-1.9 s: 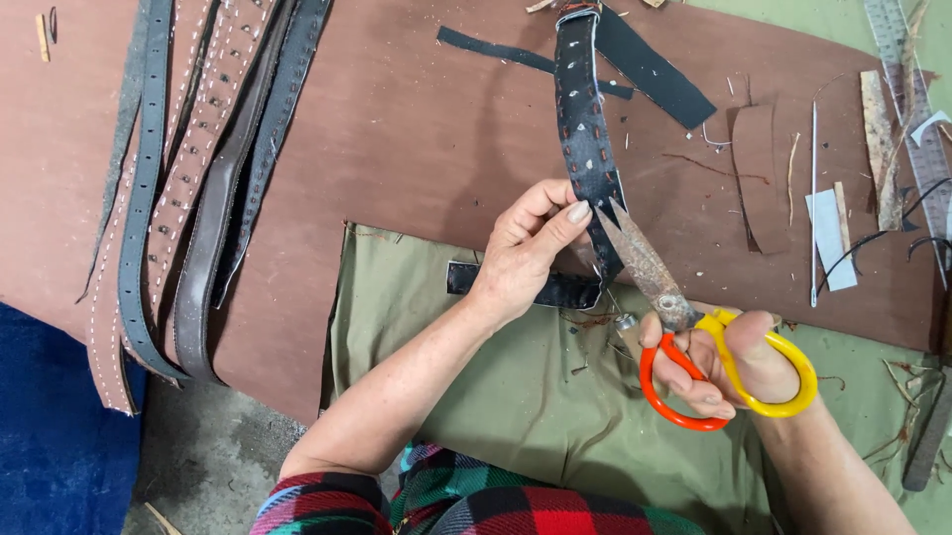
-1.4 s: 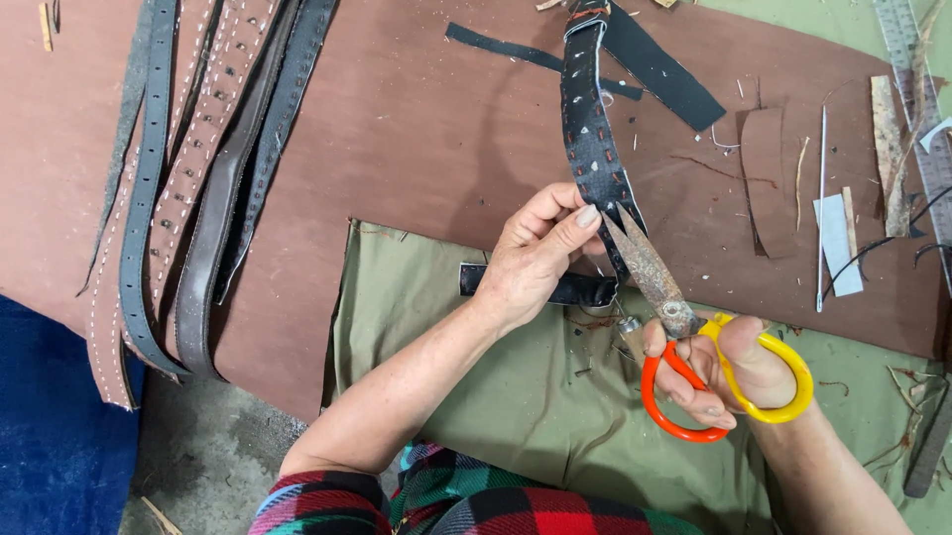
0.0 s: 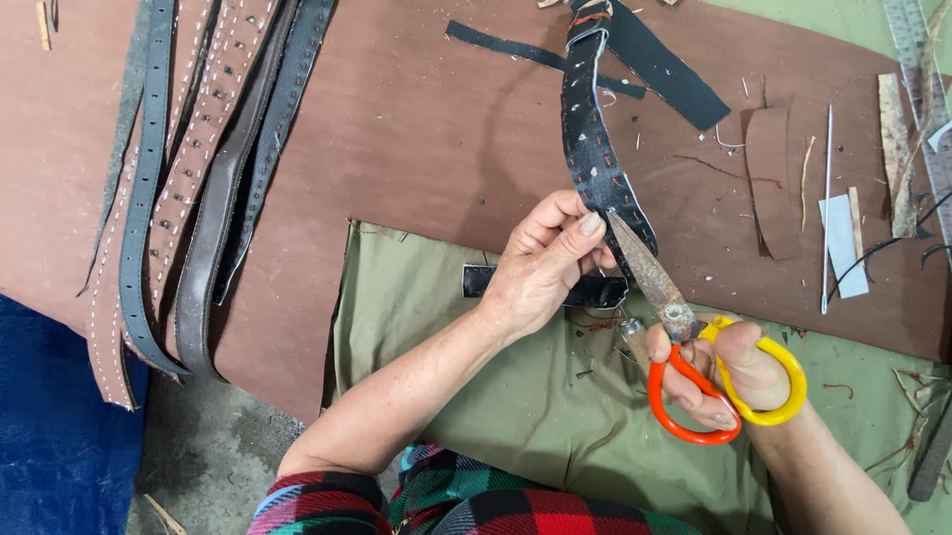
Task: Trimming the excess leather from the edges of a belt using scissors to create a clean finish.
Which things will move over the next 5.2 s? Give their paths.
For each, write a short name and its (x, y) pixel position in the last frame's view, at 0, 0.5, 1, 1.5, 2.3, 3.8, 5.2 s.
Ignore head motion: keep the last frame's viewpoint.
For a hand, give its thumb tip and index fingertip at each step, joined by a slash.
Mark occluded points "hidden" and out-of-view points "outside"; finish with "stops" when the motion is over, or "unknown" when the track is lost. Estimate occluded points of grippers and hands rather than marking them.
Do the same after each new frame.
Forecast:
scissors with red and yellow handles: (678, 320) (673, 317) (670, 321) (694, 319) (682, 320) (689, 311) (781, 244)
right hand: (751, 330)/(661, 365) (736, 340)/(645, 353) (690, 356)/(648, 358) (810, 352)/(661, 353) (758, 338)/(658, 358) (803, 327)/(661, 359) (783, 287)/(730, 254)

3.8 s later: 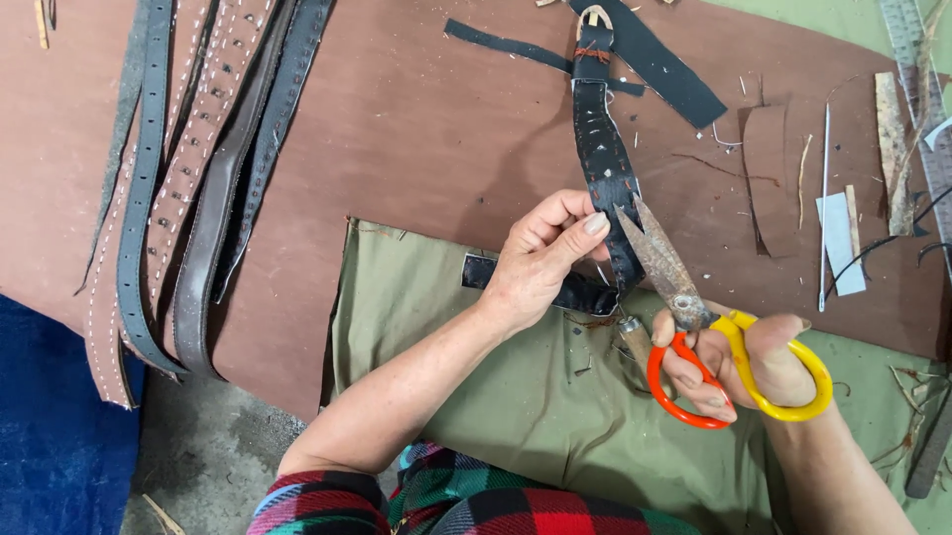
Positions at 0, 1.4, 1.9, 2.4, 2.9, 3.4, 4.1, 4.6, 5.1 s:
black leather belt with buckle: (614, 204) (620, 209) (636, 207) (659, 188) (699, 224) (699, 222) (691, 220) (693, 216) (670, 158)
scissors with red and yellow handles: (687, 308) (778, 241) (699, 196) (749, 196) (785, 169) (792, 178) (816, 175) (824, 174) (821, 132)
left hand: (598, 224)/(606, 222) (598, 222)/(607, 218) (611, 204)/(620, 202) (656, 186)/(673, 153) (686, 218)/(705, 203) (685, 255)/(686, 229) (666, 251)/(680, 216) (668, 255)/(679, 218) (660, 163)/(661, 161)
right hand: (800, 323)/(660, 356) (780, 283)/(728, 251) (641, 255)/(664, 208) (709, 217)/(701, 206) (700, 209)/(742, 173) (730, 195)/(758, 158) (748, 181)/(775, 152) (759, 174)/(783, 153) (874, 158)/(763, 150)

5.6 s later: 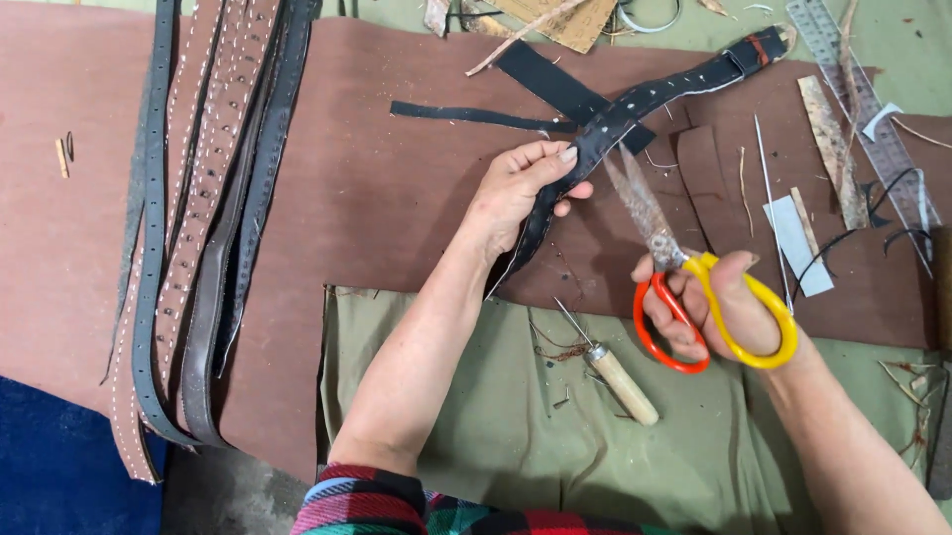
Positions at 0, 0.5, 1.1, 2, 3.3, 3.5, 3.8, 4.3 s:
black leather belt with buckle: (583, 155) (585, 159) (584, 167) (592, 182) (590, 195) (590, 193) (589, 181) (589, 168)
scissors with red and yellow handles: (665, 248) (655, 249) (662, 252) (658, 266) (656, 277) (662, 270) (660, 262) (660, 253)
left hand: (576, 153)/(586, 155) (577, 150)/(586, 153) (579, 143)/(576, 169) (588, 161)/(572, 190) (589, 180)/(578, 203) (588, 176)/(575, 200) (587, 166)/(573, 195) (581, 152)/(579, 178)
right hand: (745, 251)/(634, 279) (730, 253)/(630, 282) (714, 263)/(638, 282) (667, 276)/(643, 295) (635, 321)/(687, 310) (664, 286)/(649, 306) (700, 259)/(643, 299) (690, 265)/(642, 290)

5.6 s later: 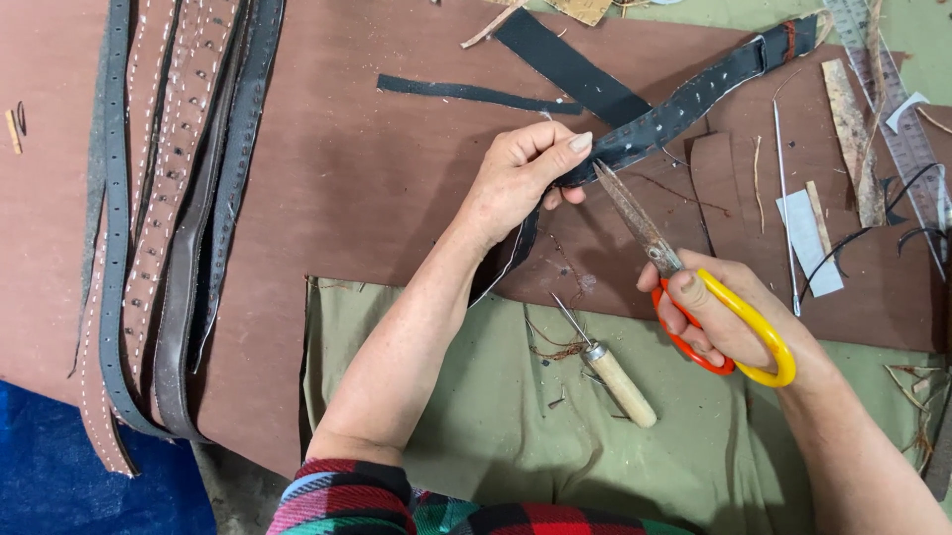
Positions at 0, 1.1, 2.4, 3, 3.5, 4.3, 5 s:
black leather belt with buckle: (595, 160) (597, 174) (603, 163) (600, 162) (602, 151) (604, 184) (609, 197)
scissors with red and yellow handles: (662, 256) (660, 267) (661, 264) (667, 263) (674, 250) (702, 268) (718, 257)
left hand: (588, 140)/(580, 169) (593, 156)/(565, 185) (596, 144)/(578, 178) (590, 139)/(596, 169) (593, 154)/(611, 146) (602, 167)/(602, 186) (607, 179)/(578, 207)
right hand: (670, 267)/(642, 292) (650, 287)/(654, 311) (643, 281)/(654, 304) (669, 282)/(655, 308) (719, 267)/(650, 288) (678, 329)/(718, 279) (740, 291)/(735, 230)

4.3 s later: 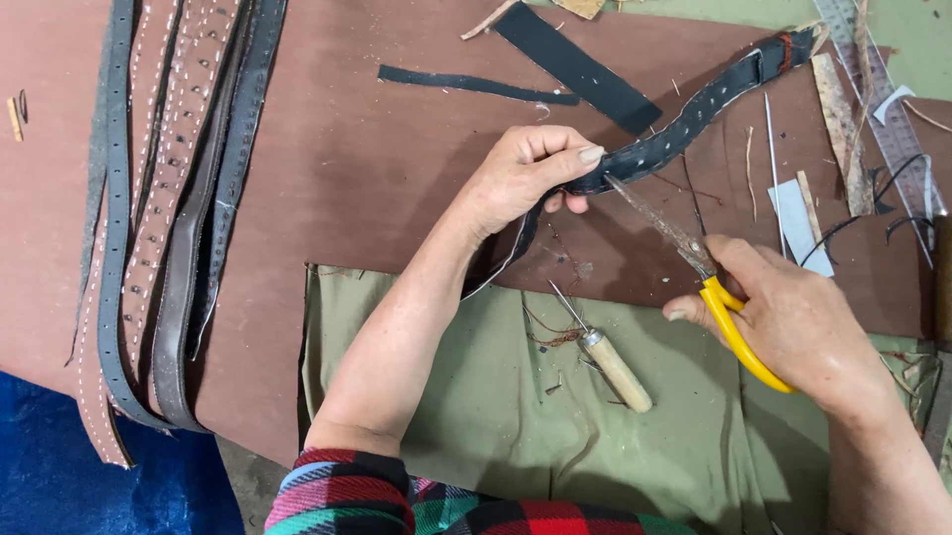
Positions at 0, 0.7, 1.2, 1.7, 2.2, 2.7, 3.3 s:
black leather belt with buckle: (601, 172) (605, 185) (601, 198) (599, 198) (597, 192) stops
left hand: (598, 155)/(599, 174) (603, 168)/(576, 196) (599, 176)/(563, 197) (598, 174)/(570, 201) (598, 168)/(579, 192) (597, 164)/(571, 190) (596, 162)/(571, 187)
right hand: (673, 317)/(712, 268) (733, 281)/(728, 220) (743, 291)/(716, 235) (741, 290)/(709, 242) (745, 286)/(714, 240) (741, 280)/(711, 233) (733, 273)/(706, 228)

